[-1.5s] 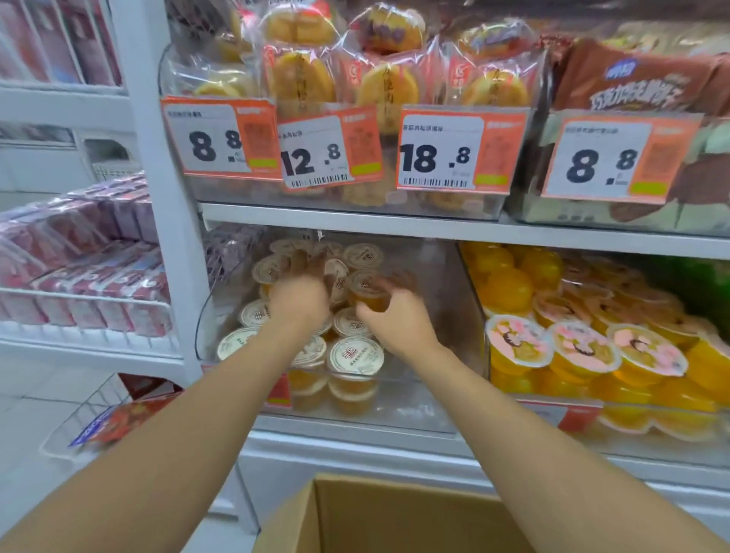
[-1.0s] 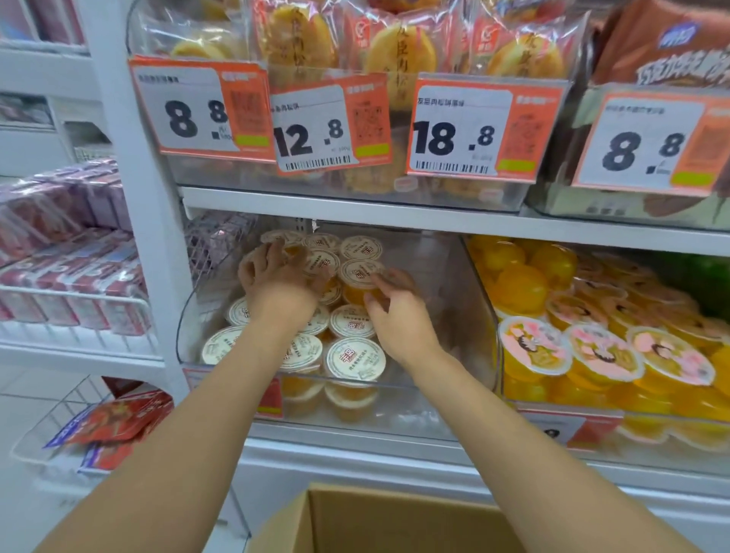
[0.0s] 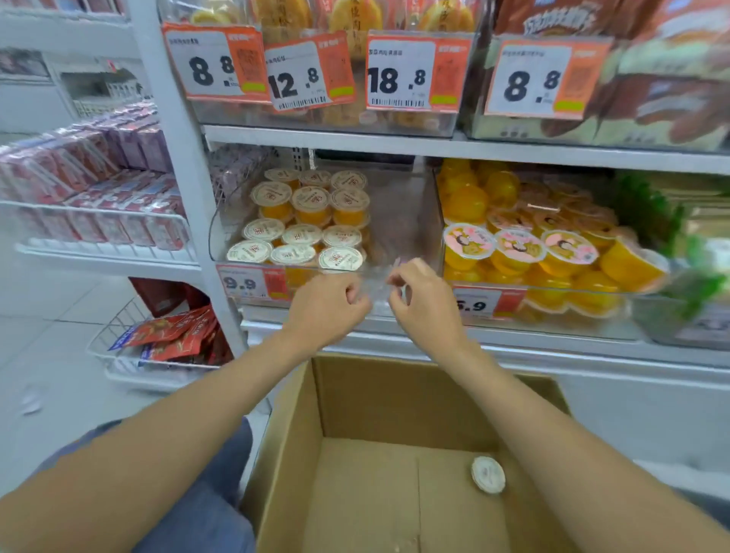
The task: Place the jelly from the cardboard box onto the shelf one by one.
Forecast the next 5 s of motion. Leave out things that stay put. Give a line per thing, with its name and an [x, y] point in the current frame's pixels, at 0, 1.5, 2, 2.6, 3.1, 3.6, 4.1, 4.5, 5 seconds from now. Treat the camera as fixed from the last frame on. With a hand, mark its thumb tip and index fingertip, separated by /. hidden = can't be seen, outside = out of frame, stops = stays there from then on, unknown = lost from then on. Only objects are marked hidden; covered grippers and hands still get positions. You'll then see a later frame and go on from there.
orange jelly cup with white lid: hidden [375, 399] [278, 212] [262, 213] stops
orange jelly cup with white lid: hidden [415, 401] [317, 224] [296, 222] stops
orange jelly cup with white lid: hidden outside outside outside outside outside outside outside [339, 290]
orange jelly cup with white lid: hidden outside outside outside outside outside outside outside [390, 313]
left hand: [364, 300]/[342, 304] [390, 420]/[379, 391] [283, 226]/[273, 209] [270, 230]/[268, 206] [321, 276]/[319, 282] [409, 538]/[410, 545] outside [421, 545]/[403, 546] [331, 275]/[328, 280]
right hand: [395, 289]/[391, 286] [404, 429]/[413, 388] [293, 236]/[326, 207] [292, 238]/[300, 212] [357, 287]/[350, 284] outside outside outside/[489, 527] [372, 337]/[393, 283]

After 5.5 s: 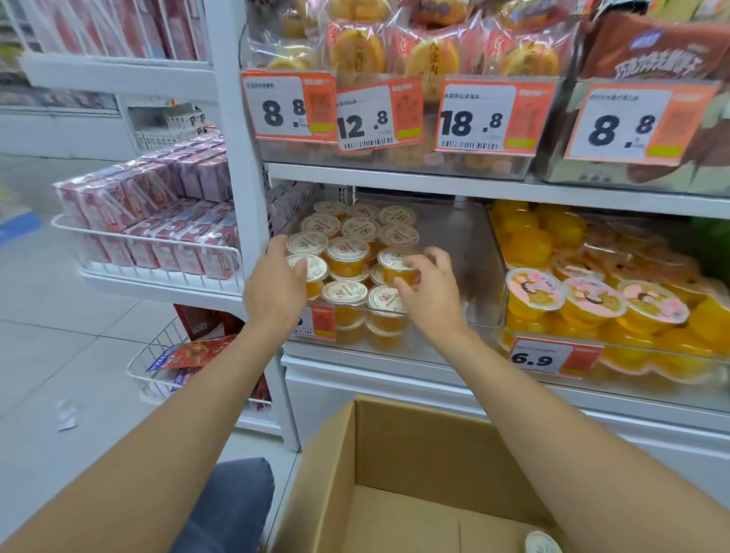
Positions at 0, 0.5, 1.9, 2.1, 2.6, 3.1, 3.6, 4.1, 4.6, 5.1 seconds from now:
orange jelly cup with white lid: [309, 275] [301, 271] hidden hidden hidden [288, 272] stops
orange jelly cup with white lid: [398, 266] [388, 261] hidden hidden hidden [388, 254] stops
orange jelly cup with white lid: hidden hidden outside outside outside [395, 371] [344, 278] stops
orange jelly cup with white lid: outside outside outside outside outside [462, 388] [386, 284] stops
orange jelly cup with white lid: [542, 543] [542, 543] [542, 543] [542, 543] [542, 543] [542, 543] [542, 543] [542, 543] [542, 543] outside
left hand: [303, 257]/[287, 247] [322, 276]/[299, 248] outside outside outside [388, 359]/[373, 334] [327, 262]/[332, 253] [390, 320]/[386, 314] [429, 549]/outside outside
right hand: [395, 279]/[404, 261] [391, 295]/[393, 263] outside outside outside [452, 419]/[459, 376] [380, 297]/[397, 263] [430, 343]/[425, 327] outside/[542, 552] outside/[529, 548]

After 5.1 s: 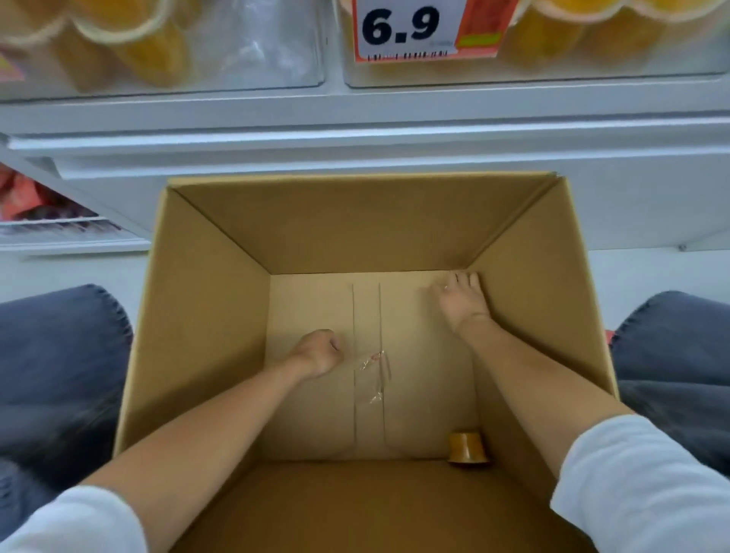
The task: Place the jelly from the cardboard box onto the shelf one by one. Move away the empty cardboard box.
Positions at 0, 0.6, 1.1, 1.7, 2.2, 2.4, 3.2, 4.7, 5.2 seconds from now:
orange jelly cup with white lid: [464, 310] [480, 337] [473, 337] [350, 222] outside outside outside outside outside
orange jelly cup with white lid: [467, 448] [467, 448] [474, 442] [290, 198] outside outside outside stops
left hand: [332, 354]/[342, 355] [447, 458]/[443, 425] [473, 443]/[468, 433] [253, 192]/[280, 196] outside outside outside outside [238, 264]/[239, 279]
right hand: [451, 298]/[439, 288] [495, 363]/[472, 320] [484, 356]/[468, 321] [333, 263]/[327, 188] outside outside outside outside [394, 274]/[382, 272]

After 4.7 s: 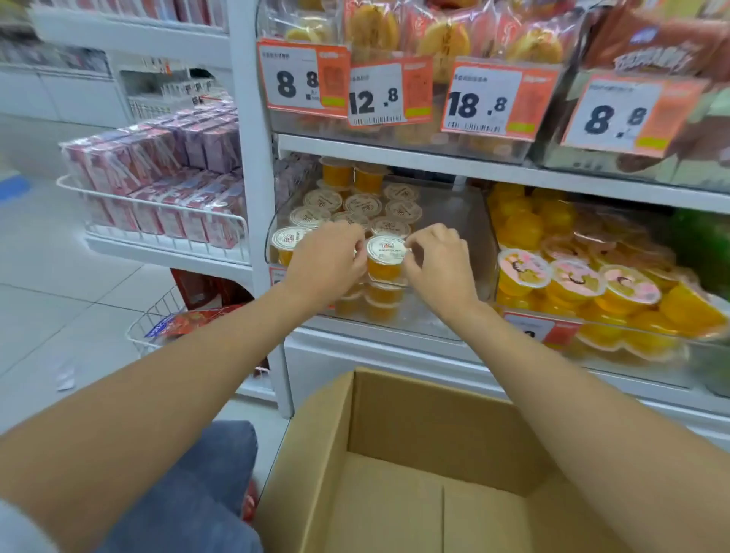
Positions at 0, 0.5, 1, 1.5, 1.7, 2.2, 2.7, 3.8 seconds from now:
open brown cardboard box: [431, 485] [431, 485] [431, 485] [458, 546] [369, 541] outside hidden hidden
left hand: [364, 246]/[360, 250] [377, 431]/[374, 442] [354, 499]/[358, 512] outside outside unknown
right hand: [410, 251]/[408, 245] [483, 471]/[471, 468] outside outside outside [102, 481]/[100, 498] unknown

